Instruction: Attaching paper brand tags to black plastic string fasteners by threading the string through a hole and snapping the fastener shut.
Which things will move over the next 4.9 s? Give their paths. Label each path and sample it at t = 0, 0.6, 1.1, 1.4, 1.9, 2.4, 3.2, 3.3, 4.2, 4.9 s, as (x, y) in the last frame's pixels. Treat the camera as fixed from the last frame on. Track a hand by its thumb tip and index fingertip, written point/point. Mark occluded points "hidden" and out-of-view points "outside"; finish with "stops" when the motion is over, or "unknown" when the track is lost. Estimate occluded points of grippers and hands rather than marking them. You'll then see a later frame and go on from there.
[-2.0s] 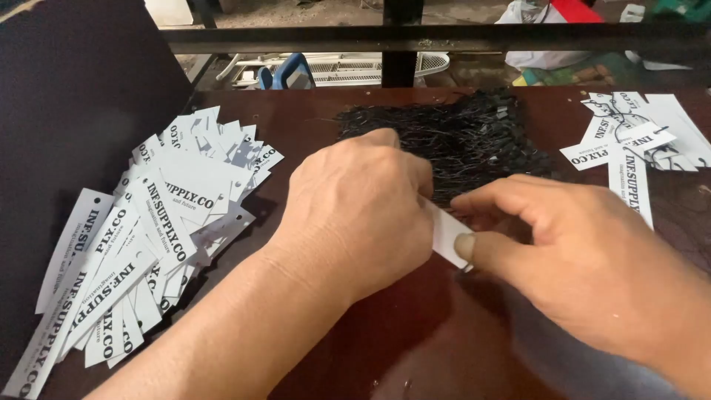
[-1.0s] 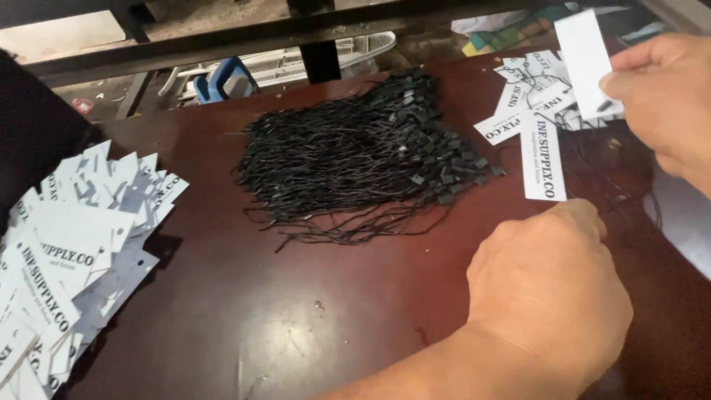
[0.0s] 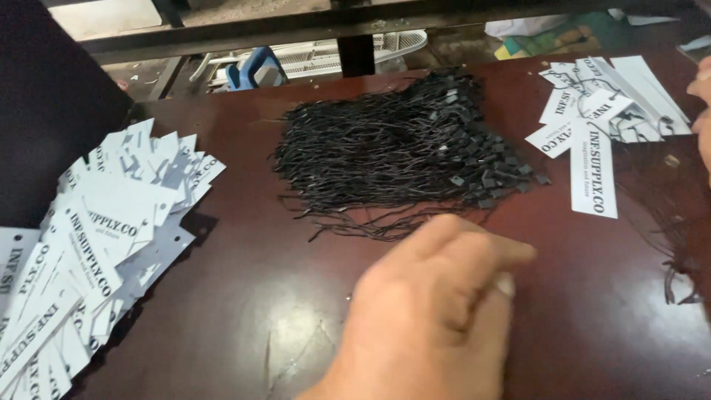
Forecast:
black string fastener: hidden hidden hidden hidden hidden (429, 218) (442, 223) (444, 223) (460, 187) (428, 203)
left hand: (496, 278)/(526, 257) (231, 242)/(252, 227) (234, 289)/(244, 269) (371, 274)/(375, 241) (389, 256)/(369, 246) (389, 257)/(366, 252) (387, 254)/(363, 258) (389, 255)/(364, 255) (421, 196)/(427, 209) (309, 199)/(322, 211)
right hand: (668, 80)/(658, 68) (481, 167)/(473, 153) (413, 207)/(399, 194) (504, 184)/(494, 172) (509, 206)/(482, 204) (488, 223)/(464, 206) (489, 224)/(495, 235) (492, 225)/(500, 237) (487, 170)/(507, 159) (541, 199)/(540, 186)

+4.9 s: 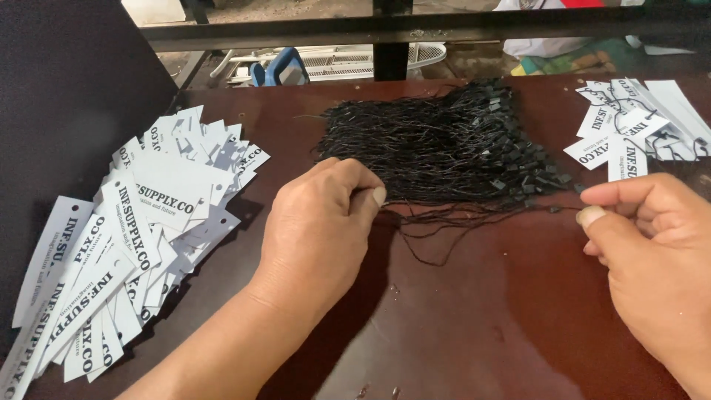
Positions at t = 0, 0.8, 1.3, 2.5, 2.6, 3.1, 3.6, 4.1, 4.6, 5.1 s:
white paper brand tag: hidden hidden hidden hidden hidden (136, 132) (191, 127) (276, 269) (260, 262) (258, 279)
black string fastener: (478, 207) (474, 206) (443, 250) (416, 254) (416, 254) (424, 250) (424, 249) (424, 254) (422, 255) hidden
left hand: (367, 194)/(378, 206) (361, 184)/(361, 187) (335, 220)/(331, 233) (236, 206)/(196, 167) (246, 215)/(208, 186) (187, 147)/(181, 164) (146, 58)/(140, 62) (264, 201)/(276, 224) (256, 224)/(283, 210) (259, 237)/(287, 213)
right hand: (588, 211)/(587, 199) (596, 207)/(578, 194) (566, 228)/(536, 216) (279, 223)/(282, 242) (282, 221)/(285, 241) (286, 227)/(291, 243) (289, 220)/(298, 233) (285, 230)/(291, 243) (292, 210)/(294, 231) (282, 220)/(287, 242)

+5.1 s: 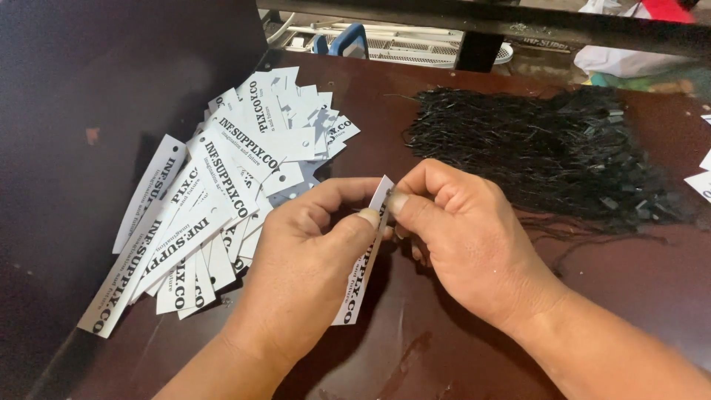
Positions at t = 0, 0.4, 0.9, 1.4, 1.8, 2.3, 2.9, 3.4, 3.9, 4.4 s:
white paper brand tag: (363, 256) (359, 256) (365, 255) (396, 267) (502, 304) (549, 313) (645, 335) (678, 299) outside outside
black string fastener: hidden hidden hidden (385, 203) (419, 218) (447, 219) (484, 236) (515, 250) (583, 267) outside
left hand: (375, 214)/(398, 193) (376, 184)/(383, 203) (369, 195)/(364, 227) (348, 189)/(359, 208) (328, 179)/(345, 198) (323, 177)/(332, 185) (362, 178)/(372, 196) (384, 191)/(393, 216) (446, 239)/(434, 255) (647, 343)/(606, 342)
right hand: (391, 200)/(395, 224) (382, 196)/(390, 226) (375, 210)/(386, 236) (419, 223)/(417, 240) (514, 252)/(488, 222) (563, 267)/(530, 238) (634, 285)/(601, 255) (672, 282)/(650, 292) outside outside

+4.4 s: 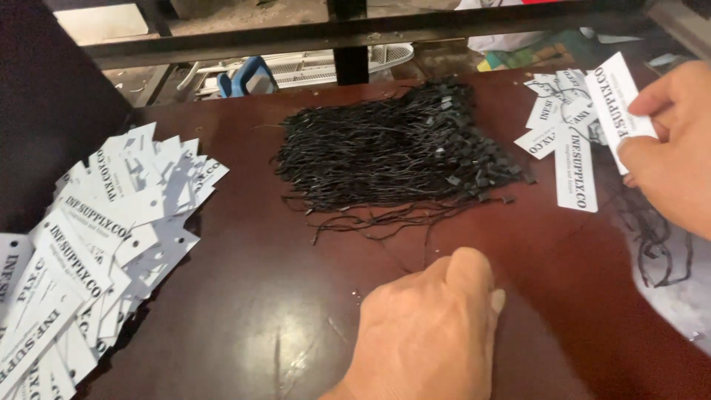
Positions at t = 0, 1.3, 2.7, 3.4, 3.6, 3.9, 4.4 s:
white paper brand tag: (622, 117) (630, 82) (635, 94) (635, 94) hidden hidden hidden
black string fastener: (561, 228) (635, 175) hidden hidden hidden hidden hidden
left hand: (498, 297)/(466, 307) outside/(710, 301) (509, 254)/(490, 258) (300, 243)/(305, 238) stops
right hand: (635, 143)/(640, 109) (656, 103)/(659, 96) (665, 96)/(660, 84) (485, 219)/(469, 206) (487, 219)/(470, 212) (504, 208)/(484, 199) (505, 209)/(498, 206)

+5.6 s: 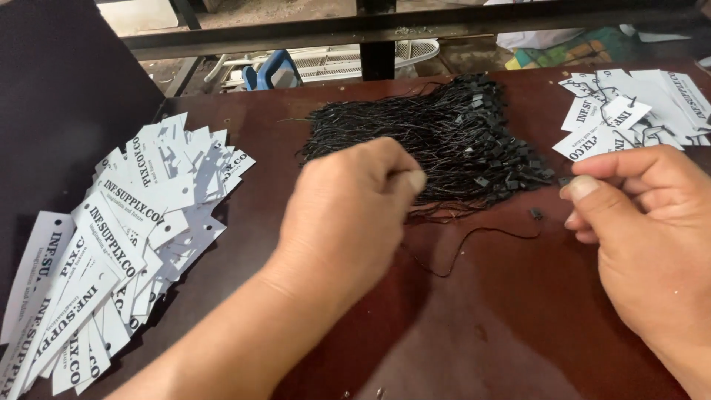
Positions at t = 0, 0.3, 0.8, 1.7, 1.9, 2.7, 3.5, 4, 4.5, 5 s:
white paper brand tag: hidden hidden hidden hidden hidden (139, 134) (243, 265) (263, 268) (276, 275) (287, 285)
black string fastener: (494, 186) (458, 186) (407, 225) (234, 269) hidden hidden hidden hidden hidden hidden
left hand: (410, 178)/(415, 193) (334, 186)/(353, 192) (296, 232)/(313, 226) (182, 261)/(204, 239) (184, 224)/(152, 212) (141, 156)/(146, 170) (214, 201)/(227, 178) (230, 228)/(253, 210) (237, 248)/(260, 227) (241, 230)/(244, 246)
right hand: (578, 181)/(580, 172) (578, 184)/(577, 172) (520, 221)/(505, 217) (207, 278)/(213, 288) (236, 236)/(239, 251) (247, 232)/(250, 247) (253, 212)/(259, 229) (266, 212)/(270, 232) (267, 211)/(273, 230) (265, 230)/(261, 244)

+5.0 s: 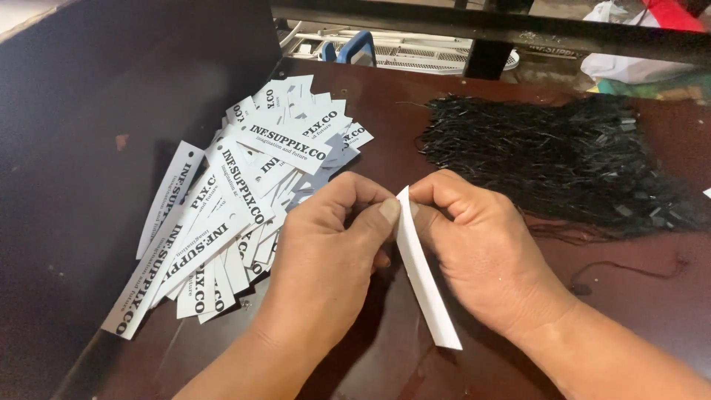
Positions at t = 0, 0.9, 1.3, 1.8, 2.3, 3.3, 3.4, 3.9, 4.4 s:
white paper brand tag: (425, 272) (419, 286) (439, 271) (545, 346) (556, 381) (681, 368) (710, 376) outside outside
black string fastener: hidden hidden (394, 209) (463, 230) (486, 257) (682, 265) outside outside outside
left hand: (391, 206)/(395, 223) (388, 208)/(383, 229) (358, 196)/(364, 218) (369, 155)/(377, 153) (415, 125)/(412, 106) (637, 315)/(617, 297) (659, 338)/(661, 332) outside outside
right hand: (406, 212)/(398, 225) (408, 214)/(404, 240) (434, 229)/(455, 258) (535, 301)/(500, 244) (564, 363)/(488, 309) (673, 244)/(646, 195) outside/(705, 208) outside outside

